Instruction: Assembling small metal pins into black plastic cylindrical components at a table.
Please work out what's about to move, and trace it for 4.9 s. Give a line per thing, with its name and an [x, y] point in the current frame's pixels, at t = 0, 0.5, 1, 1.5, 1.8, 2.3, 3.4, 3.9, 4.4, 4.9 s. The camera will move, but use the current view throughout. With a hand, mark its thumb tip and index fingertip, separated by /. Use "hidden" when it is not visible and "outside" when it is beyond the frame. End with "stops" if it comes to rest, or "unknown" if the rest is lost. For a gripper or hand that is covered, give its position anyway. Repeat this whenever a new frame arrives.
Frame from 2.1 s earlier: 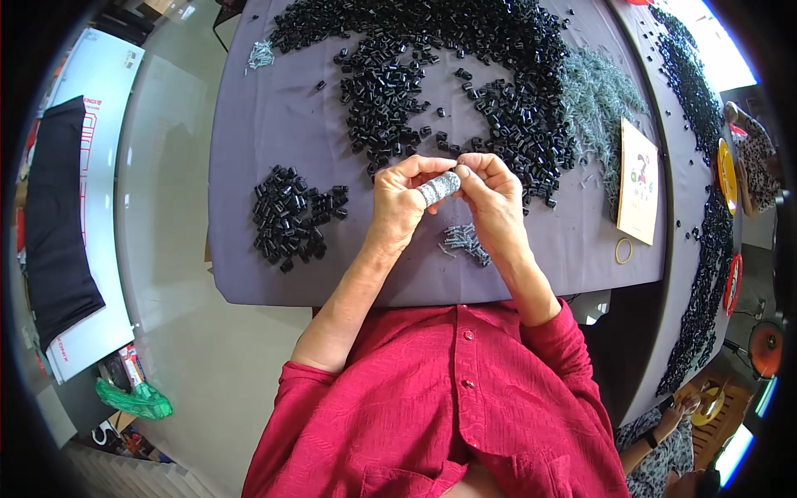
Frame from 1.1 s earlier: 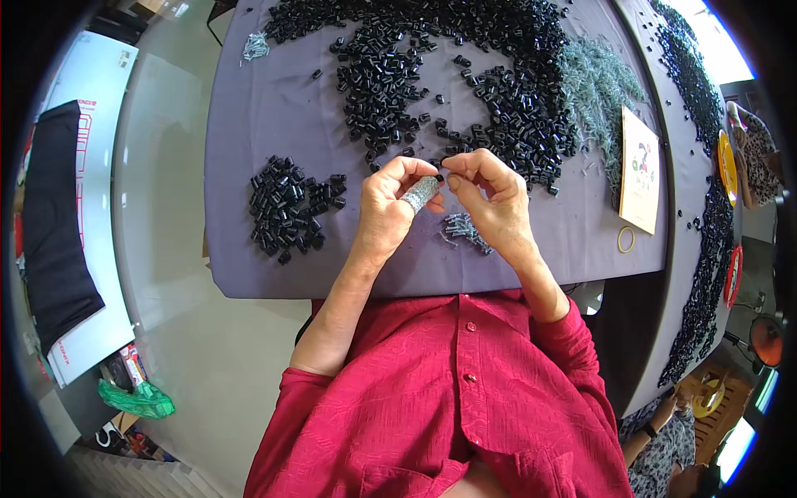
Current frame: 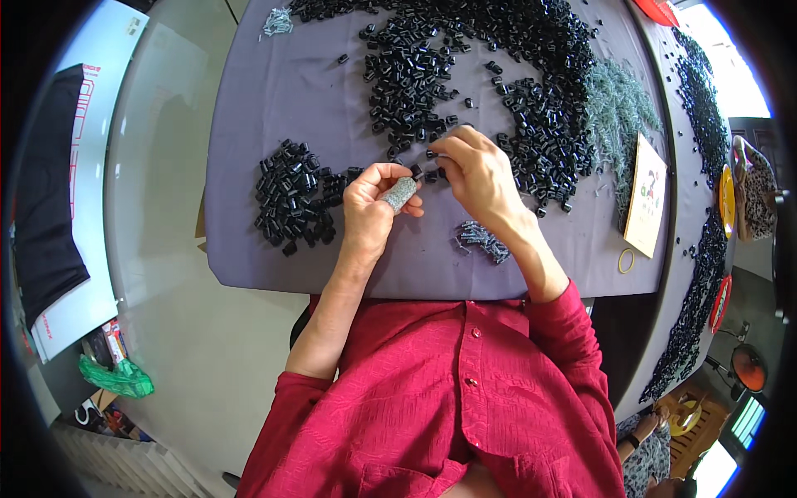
black plastic cylinder: [416, 178] [419, 174] [443, 179] [439, 185] hidden hidden hidden hidden hidden hidden
black plastic cylinder: hidden [448, 146] [453, 174] [444, 186] hidden hidden hidden hidden hidden hidden
left hand: [408, 183]/[410, 173] [413, 180]/[412, 170] [434, 185]/[438, 173] [427, 190]/[434, 170] [427, 193]/[430, 175] [427, 207]/[424, 203] [435, 216]/[434, 206] [366, 197]/[362, 192] [420, 138]/[414, 119] [438, 162]/[451, 153]
right hand: [447, 163]/[440, 153] [453, 154]/[444, 139] [452, 180]/[452, 170] [445, 192]/[446, 180] [443, 203]/[439, 190] [443, 213]/[435, 192] [476, 206]/[474, 193] [504, 213]/[506, 211] [494, 212]/[497, 209] [500, 208]/[503, 202]

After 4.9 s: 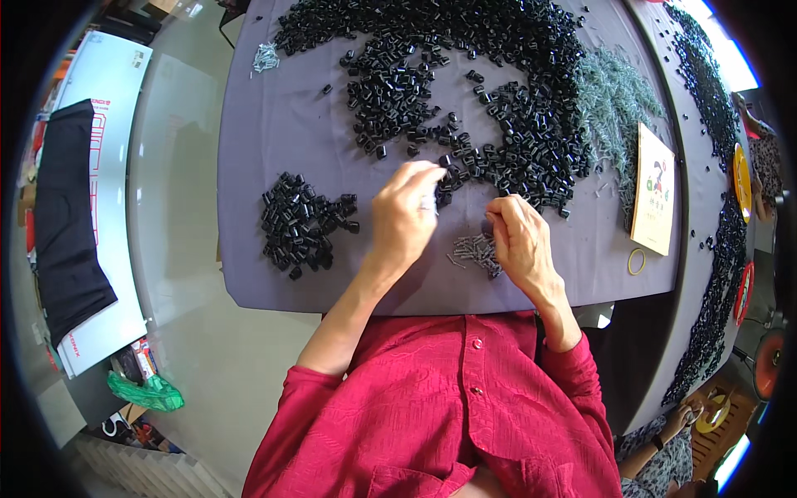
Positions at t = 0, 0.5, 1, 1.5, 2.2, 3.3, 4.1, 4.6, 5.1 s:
left hand: [426, 181]/[437, 170] [408, 155]/[412, 142] [435, 159]/[440, 152] [419, 161]/[421, 152] [437, 142]/[441, 135] [440, 211]/[455, 200] [431, 211]/[444, 204] [403, 206]/[412, 200] [402, 198]/[409, 189]
right hand: [493, 220]/[495, 213] [495, 216]/[488, 202] [494, 219]/[486, 204] [494, 222]/[486, 207] [493, 220]/[483, 207] [463, 210]/[460, 201] [460, 220]/[452, 212] [451, 203]/[438, 190] [441, 186]/[440, 185]

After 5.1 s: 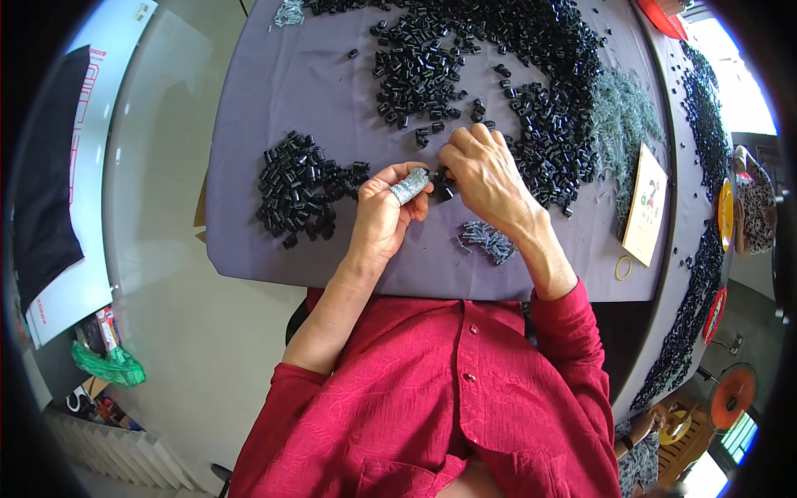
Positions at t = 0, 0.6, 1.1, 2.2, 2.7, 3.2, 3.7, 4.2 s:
left hand: [415, 175]/[424, 167] [422, 174]/[429, 167] [427, 174]/[435, 168] [423, 221]/[427, 215] [421, 216]/[421, 209] [425, 217]/[421, 220] [429, 224]/[435, 211] [373, 200]/[370, 191]
right hand: [457, 168]/[456, 168] [458, 177]/[451, 167] [451, 179]/[445, 169] [437, 228]/[426, 200] [428, 230]/[423, 211] [437, 225]/[441, 222] [453, 221]/[456, 218] [511, 199]/[519, 201]

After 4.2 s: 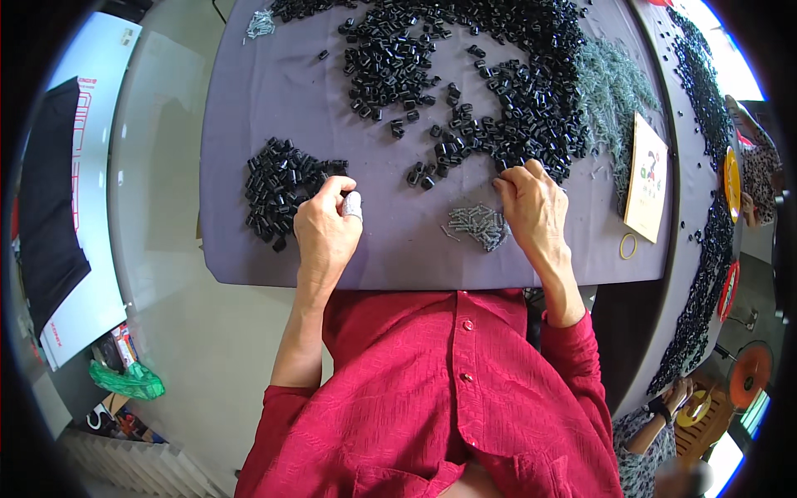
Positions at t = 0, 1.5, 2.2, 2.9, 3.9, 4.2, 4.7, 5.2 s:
black plastic cylinder: hidden hidden hidden hidden hidden hidden [441, 171] [423, 178]
small metal pin: hidden hidden [463, 169] [469, 174] [456, 170] [465, 159] [447, 171] [424, 169]
left hand: [357, 197]/[354, 188] [414, 141]/[415, 128] [420, 141]/[424, 129] [408, 133]/[413, 123] [412, 117]/[420, 109] [435, 139]/[440, 134] [433, 173]/[439, 161] [415, 185]/[422, 174]
right hand: [499, 182]/[508, 183] [476, 190]/[469, 176] [471, 172]/[464, 165] [477, 179]/[471, 170] [468, 174]/[460, 165] [471, 165]/[466, 157] [459, 177]/[448, 164] [432, 186]/[434, 170]

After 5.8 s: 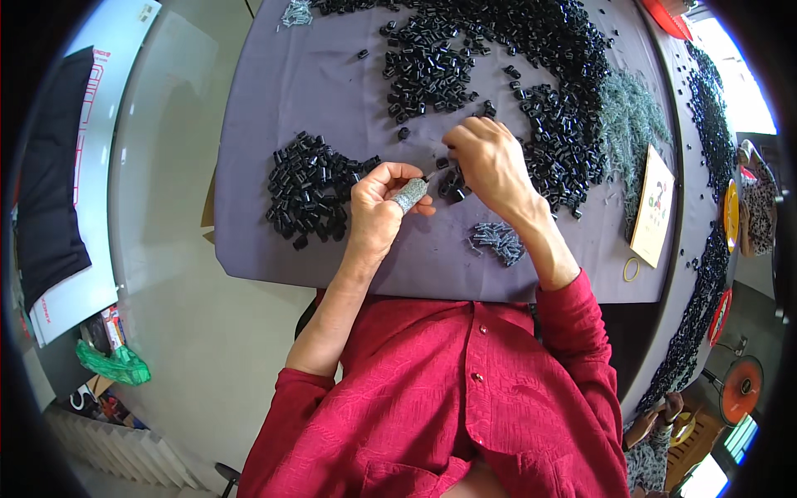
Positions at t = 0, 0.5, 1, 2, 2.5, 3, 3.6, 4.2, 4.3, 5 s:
black plastic cylinder: [423, 181] [444, 182] [443, 183] hidden hidden hidden hidden hidden hidden hidden
left hand: [419, 184]/[419, 174] [434, 186]/[439, 175] [431, 187]/[439, 176] [426, 207]/[429, 203] [426, 210]/[431, 209] [437, 207]/[436, 206] [382, 185]/[377, 182] [373, 163]/[368, 163] [368, 164]/[364, 163] [448, 104]/[449, 98]
right hand: [459, 152]/[453, 143] [456, 179]/[455, 165] [450, 190]/[450, 178] [443, 213]/[436, 197] [437, 218]/[441, 211] [444, 219]/[447, 210] [538, 211]/[527, 201] [534, 208]/[528, 200] [534, 208]/[528, 200] [521, 214]/[519, 204]

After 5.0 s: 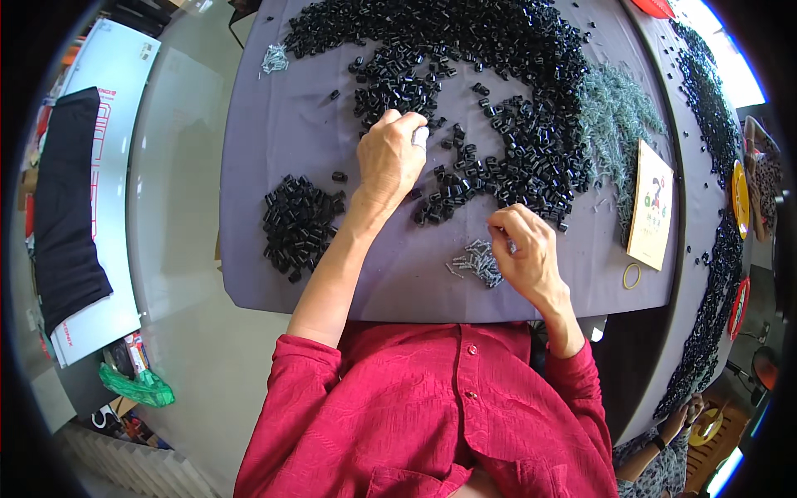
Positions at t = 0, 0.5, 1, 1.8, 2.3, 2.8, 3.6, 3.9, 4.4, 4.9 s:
black plastic cylinder: hidden hidden hidden [447, 191] [448, 210] [393, 224] [396, 213] [412, 212] [415, 214] hidden
black plastic cylinder: hidden hidden hidden hidden hidden hidden [420, 195] [424, 202] [422, 212] hidden
small metal pin: hidden hidden [491, 192] [460, 205] [451, 215] [431, 215] [402, 215] hidden hidden hidden
left hand: [419, 131]/[419, 125] [419, 154]/[419, 142] [419, 150]/[428, 144] [436, 189]/[442, 178] [440, 215]/[445, 204] [389, 229]/[392, 217] [388, 218]/[389, 206] [405, 216]/[405, 206] [406, 222]/[411, 211] [413, 231]/[409, 222]
right hand: [500, 233]/[496, 223] [493, 234]/[487, 222] [506, 198]/[499, 190] [472, 210]/[469, 202] [466, 219]/[460, 210] [410, 214]/[403, 201] [420, 200]/[414, 188] [423, 209]/[422, 194] [422, 218]/[420, 206] [424, 240]/[411, 226]

